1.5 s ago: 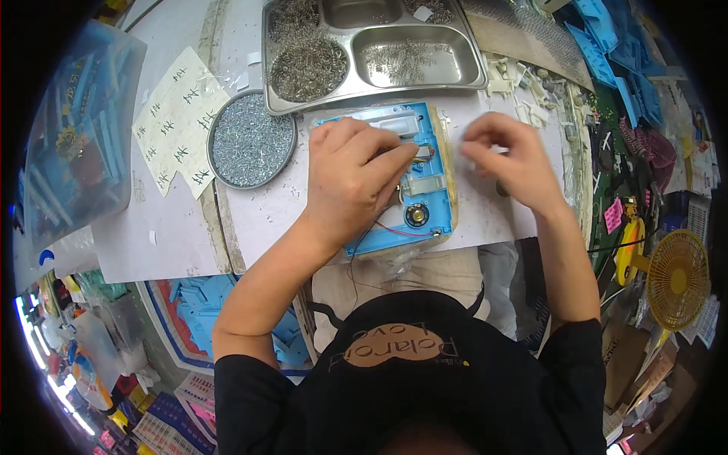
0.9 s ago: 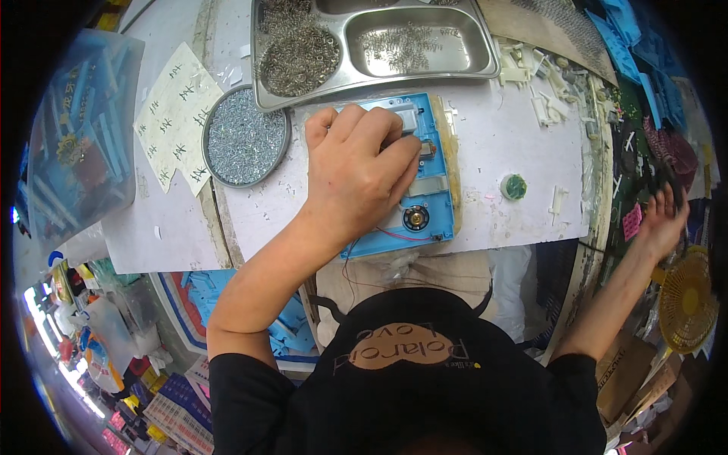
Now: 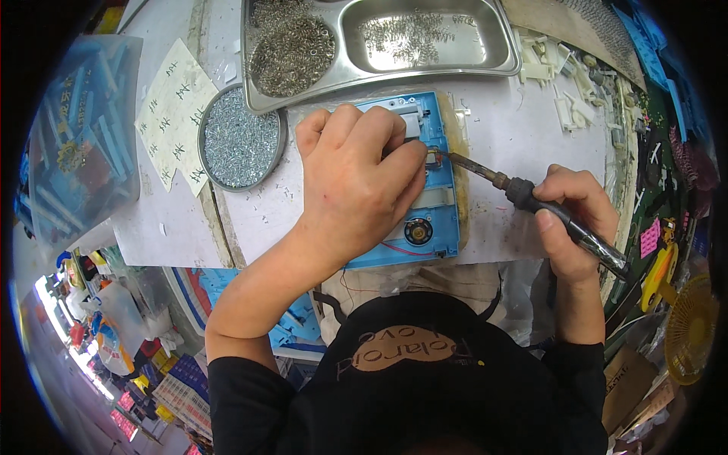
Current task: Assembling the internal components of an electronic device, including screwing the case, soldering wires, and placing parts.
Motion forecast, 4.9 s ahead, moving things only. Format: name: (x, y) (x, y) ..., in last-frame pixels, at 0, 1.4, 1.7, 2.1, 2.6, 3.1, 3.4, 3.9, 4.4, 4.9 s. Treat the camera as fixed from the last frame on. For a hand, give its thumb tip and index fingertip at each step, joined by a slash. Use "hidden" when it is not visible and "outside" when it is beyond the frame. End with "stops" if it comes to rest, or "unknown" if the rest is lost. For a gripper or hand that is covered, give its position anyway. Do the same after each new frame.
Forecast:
black soldering iron: (539, 206) (679, 235) (699, 253) (687, 199) hidden hidden hidden hidden hidden hidden
left hand: (407, 164)/(420, 152) (396, 167)/(401, 155) (404, 162)/(411, 151) (403, 170)/(413, 148) (361, 167)/(347, 138) (357, 165)/(350, 155) (366, 181)/(357, 158) (409, 184)/(413, 149) (397, 183)/(404, 148) (397, 190)/(400, 156)
right hand: (535, 216)/(539, 188) (682, 235)/(687, 223) (702, 242)/(703, 238) (688, 216)/(686, 199) (504, 163)/(505, 137) (454, 162)/(454, 139) (433, 153)/(452, 144) (423, 146)/(445, 142) unknown

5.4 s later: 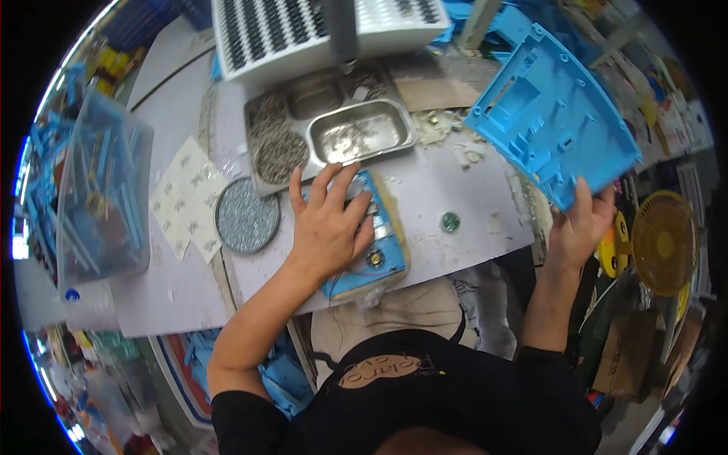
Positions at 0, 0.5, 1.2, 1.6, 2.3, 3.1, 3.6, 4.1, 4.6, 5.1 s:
blue plastic back cover: (552, 116) (286, 185) (351, 225) (343, 232) stops
left hand: (365, 220)/(360, 198) (253, 189)/(270, 168) (346, 240)/(300, 195) (334, 264)/(299, 230) (250, 231)/(245, 230) (303, 216)/(295, 222) (303, 216)/(295, 220) (250, 222)/(245, 221) (248, 222)/(243, 224) (243, 221)/(240, 227)
right hand: (577, 173)/(587, 155) (361, 187)/(344, 131) (405, 250)/(399, 213) (396, 253)/(376, 219) (397, 239)/(377, 220) (291, 174)/(294, 167) (367, 169)/(366, 162) (381, 164)/(378, 158) (387, 217)/(375, 208) (393, 218)/(378, 208)

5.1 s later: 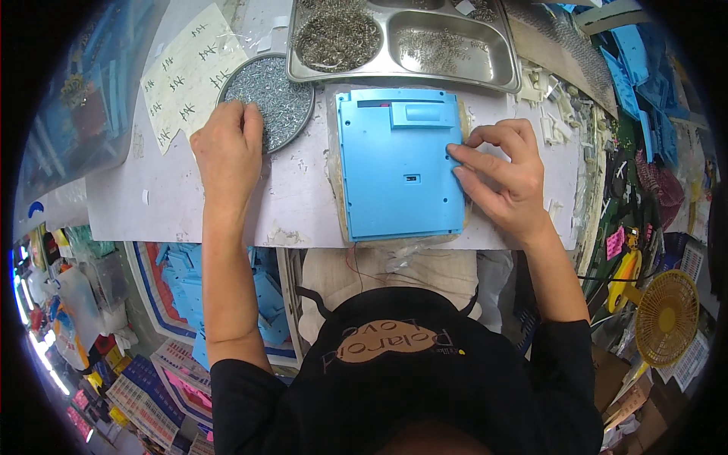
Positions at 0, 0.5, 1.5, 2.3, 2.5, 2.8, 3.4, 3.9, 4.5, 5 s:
gray electric screwdriver: hidden hidden (533, 26) (596, 122) (625, 141) (644, 154) (659, 243) (638, 281) (600, 224) (594, 287)
left hand: (259, 113)/(252, 120) (434, 213)/(445, 203) (268, 124)/(261, 121) (415, 171)/(419, 164) (441, 170)/(443, 162) (440, 170)/(443, 154) (441, 201)/(441, 195) (438, 216)/(442, 208) (278, 108)/(266, 102) (268, 108)/(258, 110)
right hand: (465, 168)/(456, 150) (484, 162)/(480, 147) (598, 29)/outside (492, 123)/(480, 40) (578, 139)/(560, 37) (618, 166)/(609, 59) (621, 260)/(648, 133) (605, 303)/(643, 196) (577, 226)/(581, 132) (511, 272)/(539, 222)

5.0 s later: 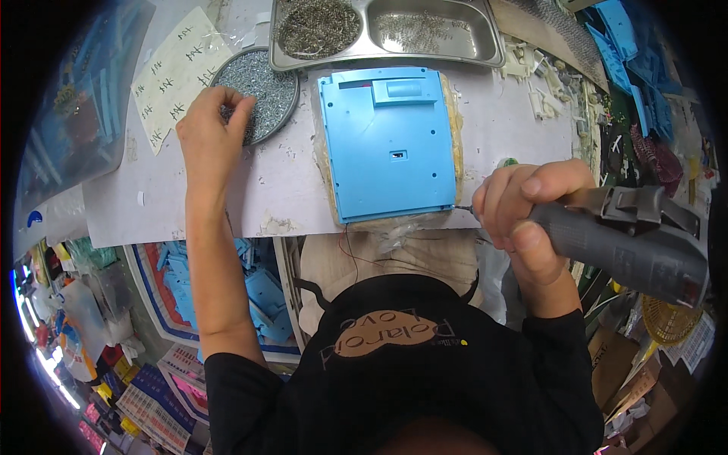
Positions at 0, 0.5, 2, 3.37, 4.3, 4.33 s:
gray electric screwdriver: (597, 241) (582, 261) (542, 142) outside (349, 1) outside
left hand: (252, 101)/(244, 103) (391, 182)/(383, 174) (394, 185)/(389, 175) (399, 186)/(390, 175) (342, 158)/(326, 139) (334, 148)/(318, 128)
right hand: (506, 239)/(530, 182) (477, 251)/(506, 231) (446, 179)/(447, 132) (431, 15)/(441, 3) (354, 30)/outside (345, 12)/outside

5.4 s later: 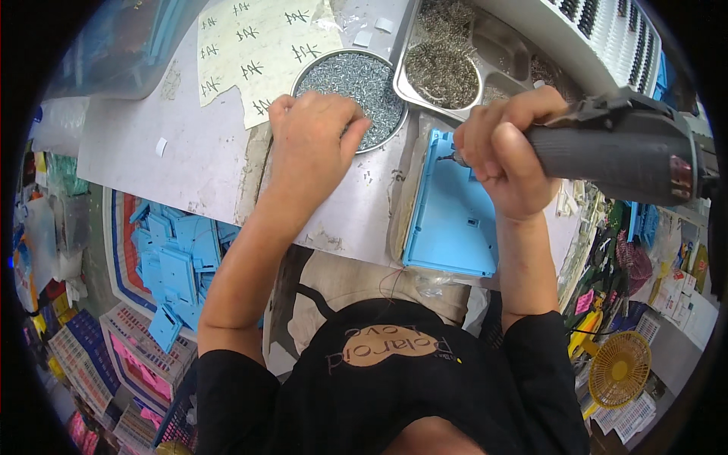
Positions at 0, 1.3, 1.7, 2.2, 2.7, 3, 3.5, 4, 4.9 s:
gray electric screwdriver: (586, 154) (598, 277) (586, 277) (542, 268) (563, 323) (552, 334) (545, 314) (632, 255) (655, 202)
left hand: (366, 121)/(356, 123) (428, 216)/(410, 215) (416, 231)/(409, 226) (388, 221)/(376, 219) (406, 243)/(407, 239) (395, 256)/(410, 227) (397, 207)/(428, 189) (457, 227)/(476, 208) (422, 180)/(429, 145)
right hand: (494, 131)/(509, 125) (577, 279)/(572, 215) (542, 276)/(541, 213) (418, 252)/(451, 232) (497, 324)/(505, 253) (469, 323)/(483, 279) (453, 304)/(471, 283) (587, 215)/(599, 192) (617, 196)/(627, 177)

